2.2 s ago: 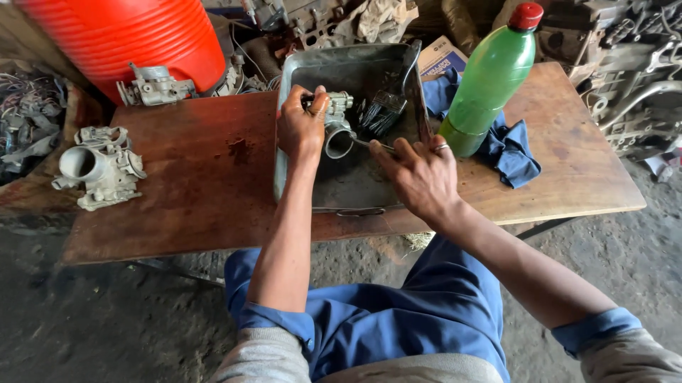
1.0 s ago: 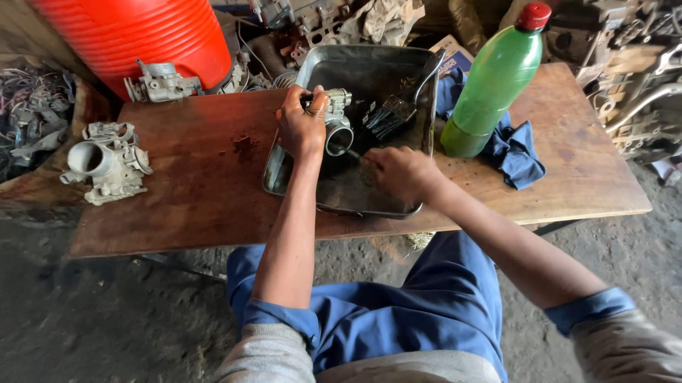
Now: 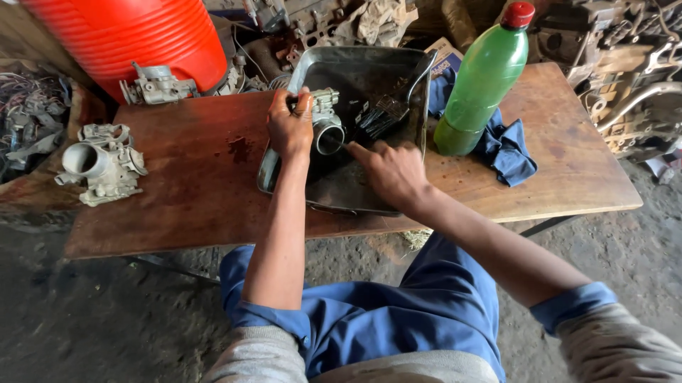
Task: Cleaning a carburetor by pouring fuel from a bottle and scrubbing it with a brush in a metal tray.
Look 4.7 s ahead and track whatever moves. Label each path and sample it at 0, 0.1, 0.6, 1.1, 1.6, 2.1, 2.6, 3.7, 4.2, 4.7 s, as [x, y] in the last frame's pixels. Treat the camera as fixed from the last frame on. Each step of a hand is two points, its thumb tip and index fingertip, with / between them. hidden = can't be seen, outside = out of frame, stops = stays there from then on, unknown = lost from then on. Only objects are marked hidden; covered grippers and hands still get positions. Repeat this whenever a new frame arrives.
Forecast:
wet metal carburetor: [325, 117] [325, 117] [317, 107] [310, 103] [322, 107] [326, 110] [327, 107] [323, 101] [320, 98] [332, 117]
thin scrubbing toothbrush: [348, 148] [344, 155] [376, 142] [348, 144] hidden hidden hidden hidden [374, 149] [374, 149]
left hand: [305, 91]/[299, 100] [307, 90]/[300, 100] [277, 80]/[284, 95] [266, 76]/[283, 95] [272, 90]/[312, 113] [282, 74]/[305, 96] [334, 91]/[294, 85] [311, 70]/[284, 78] [290, 71]/[284, 75] [320, 93]/[309, 76]
right hand: [369, 160]/[350, 147] [347, 163]/[344, 156] [391, 152]/[384, 146] [360, 148]/[359, 136] [331, 133]/[344, 93] [338, 109]/[355, 108] [339, 100]/[340, 130] [342, 97]/[333, 118] [348, 87]/[345, 93] [340, 73]/[342, 90]

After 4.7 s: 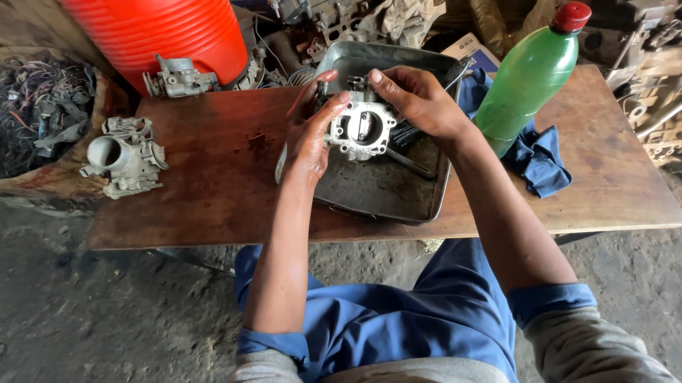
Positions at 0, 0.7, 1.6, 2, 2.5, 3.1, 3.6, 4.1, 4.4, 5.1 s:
wet metal carburetor: [358, 121] [358, 136] [348, 142] [345, 136] [347, 136] [345, 132] [347, 129] [345, 136] [347, 142] [363, 120]
left hand: [347, 96]/[336, 78] [380, 127]/[360, 88] [359, 124]/[347, 100] [359, 93]/[333, 90] [353, 92]/[337, 105] [365, 110]/[334, 102] [370, 118]/[338, 103] [359, 100]/[336, 103] [354, 94]/[340, 109] [362, 103]/[333, 113]
right hand: [370, 77]/[371, 93] [364, 102]/[383, 112] [367, 113]/[371, 116] [370, 108]/[374, 111] [367, 113]/[375, 107] [375, 104]/[366, 120] [371, 125]/[367, 110] [364, 112]/[377, 118] [367, 119]/[377, 122] [405, 98]/[394, 103]

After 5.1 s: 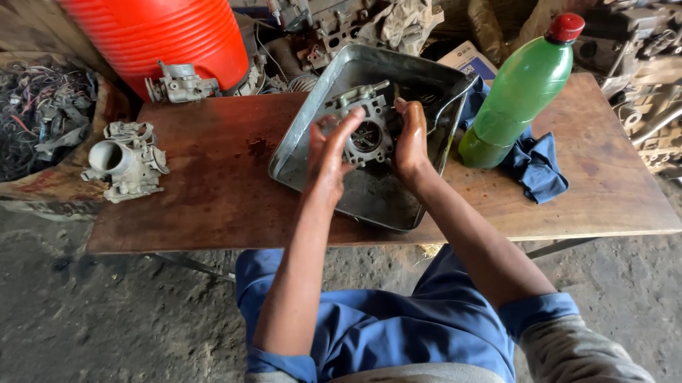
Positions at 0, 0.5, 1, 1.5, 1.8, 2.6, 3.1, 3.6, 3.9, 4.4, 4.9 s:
wet metal carburetor: [363, 126] [360, 116] [348, 117] [356, 120] [357, 122] [353, 116] [328, 118] [324, 124] [323, 117] [321, 111] [329, 116]
thin scrubbing toothbrush: hidden hidden [388, 155] [388, 155] [388, 155] [388, 155] [388, 155] [377, 142] [356, 140] [349, 139] [354, 135]
left hand: [363, 108]/[334, 118] [368, 114]/[339, 108] [351, 120]/[320, 105] [362, 132]/[323, 108] [365, 135]/[328, 107] [361, 131]/[333, 115] [333, 126]/[315, 126] [330, 130]/[304, 136] [333, 127]/[302, 132] [327, 124]/[292, 123] [336, 122]/[303, 120]
right hand: [404, 104]/[394, 109] [394, 91]/[379, 99] [381, 76]/[376, 112] [394, 102]/[387, 116] [395, 107]/[389, 120] [390, 107]/[382, 114] [388, 93]/[376, 107] [394, 161]/[394, 150] [375, 164]/[367, 155] [351, 156]/[342, 148] [364, 161]/[349, 146]

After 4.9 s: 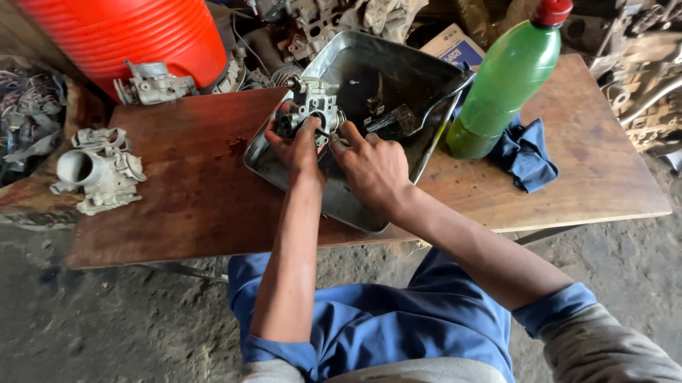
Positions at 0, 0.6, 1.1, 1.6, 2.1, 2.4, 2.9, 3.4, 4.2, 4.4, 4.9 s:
wet metal carburetor: [311, 111] [324, 111] [325, 109] stops
thin scrubbing toothbrush: [328, 137] [339, 138] hidden hidden hidden [328, 152] [329, 151] [331, 151] [340, 155] [339, 157] [373, 171]
left hand: [319, 117]/[284, 115] [325, 117]/[297, 106] [326, 120]/[299, 108] [327, 113]/[302, 103] [318, 118]/[291, 108] [322, 119]/[298, 110] [327, 120]/[300, 110] [323, 120]/[298, 109] stops
right hand: [348, 157]/[333, 142] [352, 159]/[336, 152] [354, 161]/[340, 150] [346, 164]/[336, 149] [348, 170]/[335, 155] [343, 163]/[338, 159] [328, 148]/[317, 139] [350, 167]/[332, 150] [355, 162]/[342, 151] [350, 160]/[338, 149] [387, 170]/[380, 164]

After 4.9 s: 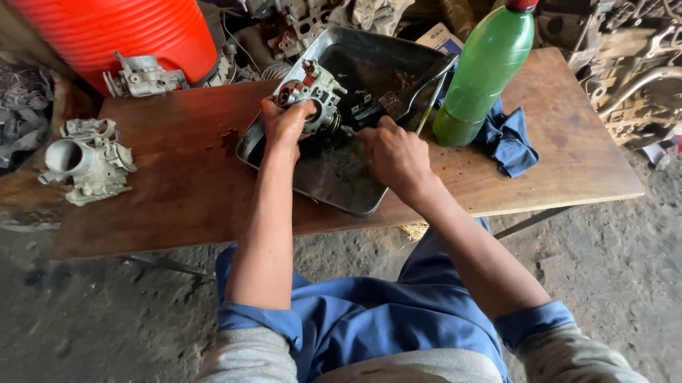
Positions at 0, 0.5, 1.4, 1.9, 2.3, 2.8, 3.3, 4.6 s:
wet metal carburetor: [312, 96] [302, 90] [304, 91] [304, 90] [308, 91] [309, 102] [312, 107] [315, 114]
thin scrubbing toothbrush: [354, 133] [353, 142] [351, 158] stops
green plastic bottle with red cap: [484, 69] [484, 69] [484, 69] [484, 69] [484, 69] [484, 69] [484, 69] [436, 82]
left hand: [308, 105]/[283, 98] [308, 103]/[287, 103] [309, 99]/[298, 101] [287, 72]/[288, 81] [288, 69]/[291, 73] [290, 79]/[292, 84] [310, 86]/[295, 91] [330, 129]/[289, 82]
right hand: [373, 156]/[366, 150] [310, 123]/[328, 66] [330, 104]/[328, 87] [328, 102]/[327, 89] [334, 99]/[331, 99] [341, 92]/[336, 126] [341, 88]/[338, 131] [401, 107]/[407, 46]

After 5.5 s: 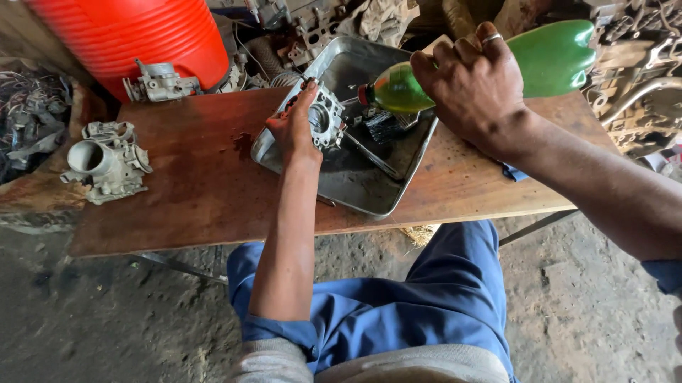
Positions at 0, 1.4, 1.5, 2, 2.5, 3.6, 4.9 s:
wet metal carburetor: [322, 117] [316, 95] [317, 97] [316, 90] [310, 92] [310, 89] [292, 101]
green plastic bottle with red cap: [482, 70] [497, 73] [497, 76] [510, 76] [509, 77] [505, 89] [502, 100]
left hand: [316, 84]/[291, 110] [295, 91]/[304, 88] [285, 87]/[305, 89] [273, 105]/[334, 108] [270, 116]/[334, 112] [280, 87]/[312, 108] [303, 85]/[301, 88]
right hand: [438, 65]/[428, 56] [445, 86]/[440, 63] [451, 100]/[436, 64] [461, 73]/[460, 58] [465, 76]/[461, 48] [470, 76]/[463, 70] [469, 93]/[458, 85]

